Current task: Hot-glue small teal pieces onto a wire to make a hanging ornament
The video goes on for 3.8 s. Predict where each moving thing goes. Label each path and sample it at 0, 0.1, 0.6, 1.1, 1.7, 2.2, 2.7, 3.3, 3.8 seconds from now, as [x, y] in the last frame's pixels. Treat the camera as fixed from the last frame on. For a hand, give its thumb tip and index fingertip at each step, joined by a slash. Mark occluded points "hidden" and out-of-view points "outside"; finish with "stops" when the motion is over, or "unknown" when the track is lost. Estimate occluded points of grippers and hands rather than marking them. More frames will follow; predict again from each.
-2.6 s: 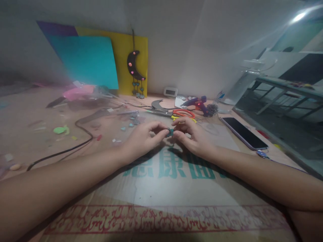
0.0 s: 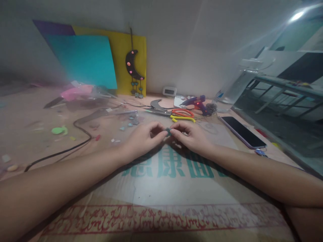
smartphone in a purple case: [243, 132] [243, 132] [243, 132] [243, 132] [243, 132] [243, 132] [242, 131] [240, 130] [219, 141]
right hand: [171, 131]/[170, 134] [171, 131]/[170, 134] [170, 132]/[169, 134] [170, 132]/[170, 134] [169, 133]/[169, 135] [170, 131]/[170, 134] [204, 116]/[201, 111] [232, 131]/[237, 120] [214, 147]/[216, 127]

